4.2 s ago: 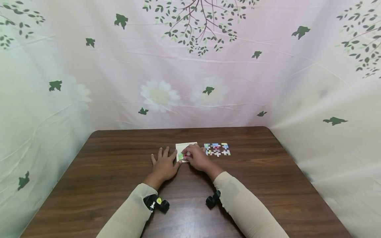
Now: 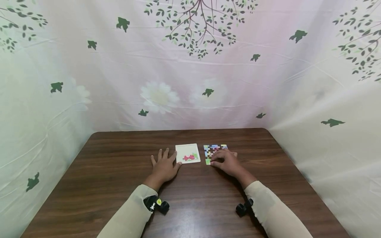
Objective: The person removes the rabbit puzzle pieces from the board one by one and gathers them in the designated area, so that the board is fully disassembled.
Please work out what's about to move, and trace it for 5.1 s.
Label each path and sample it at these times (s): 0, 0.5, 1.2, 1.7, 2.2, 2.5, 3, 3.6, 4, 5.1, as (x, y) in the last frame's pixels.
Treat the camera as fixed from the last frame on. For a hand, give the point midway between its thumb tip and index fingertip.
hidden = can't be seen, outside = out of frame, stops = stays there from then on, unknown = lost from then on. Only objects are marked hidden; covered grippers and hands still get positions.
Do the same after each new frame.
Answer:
pink puzzle piece: (187, 158) (187, 158) (187, 158) (187, 158) (187, 158) (187, 157) (187, 157) (187, 157) (189, 156) (210, 155)
right hand: (214, 164) (211, 160) (195, 158) (189, 158) (189, 160) (190, 160) (190, 159) (191, 158) (193, 157) (214, 157)

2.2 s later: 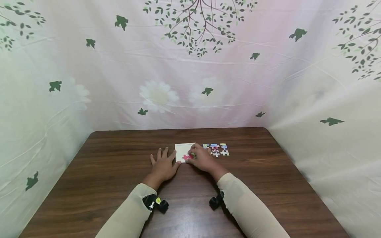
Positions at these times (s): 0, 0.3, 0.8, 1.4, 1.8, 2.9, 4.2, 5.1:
pink puzzle piece: (186, 157) (186, 157) (186, 157) (186, 157) (188, 155) (209, 154) (217, 158) (216, 160)
right hand: (188, 159) (189, 159) (190, 158) (190, 157) (192, 156) (214, 156) (223, 159) (223, 160)

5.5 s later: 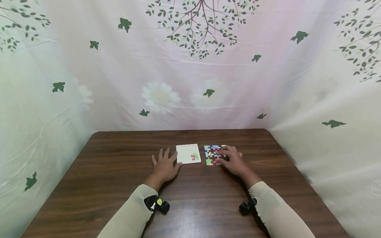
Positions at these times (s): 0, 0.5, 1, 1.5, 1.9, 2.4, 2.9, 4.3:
green and pink puzzle piece: (195, 157) (195, 157) (195, 157) (194, 157) (194, 156) (194, 156) (194, 156) (207, 154)
right hand: (220, 159) (205, 157) (197, 156) (197, 158) (197, 157) (197, 157) (197, 156) (211, 156)

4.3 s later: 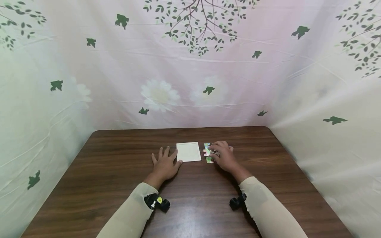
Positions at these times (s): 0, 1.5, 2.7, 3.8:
green and pink puzzle piece: (207, 152) (225, 156) (226, 158) (228, 158)
right hand: (211, 153) (231, 157) (233, 158) (234, 159)

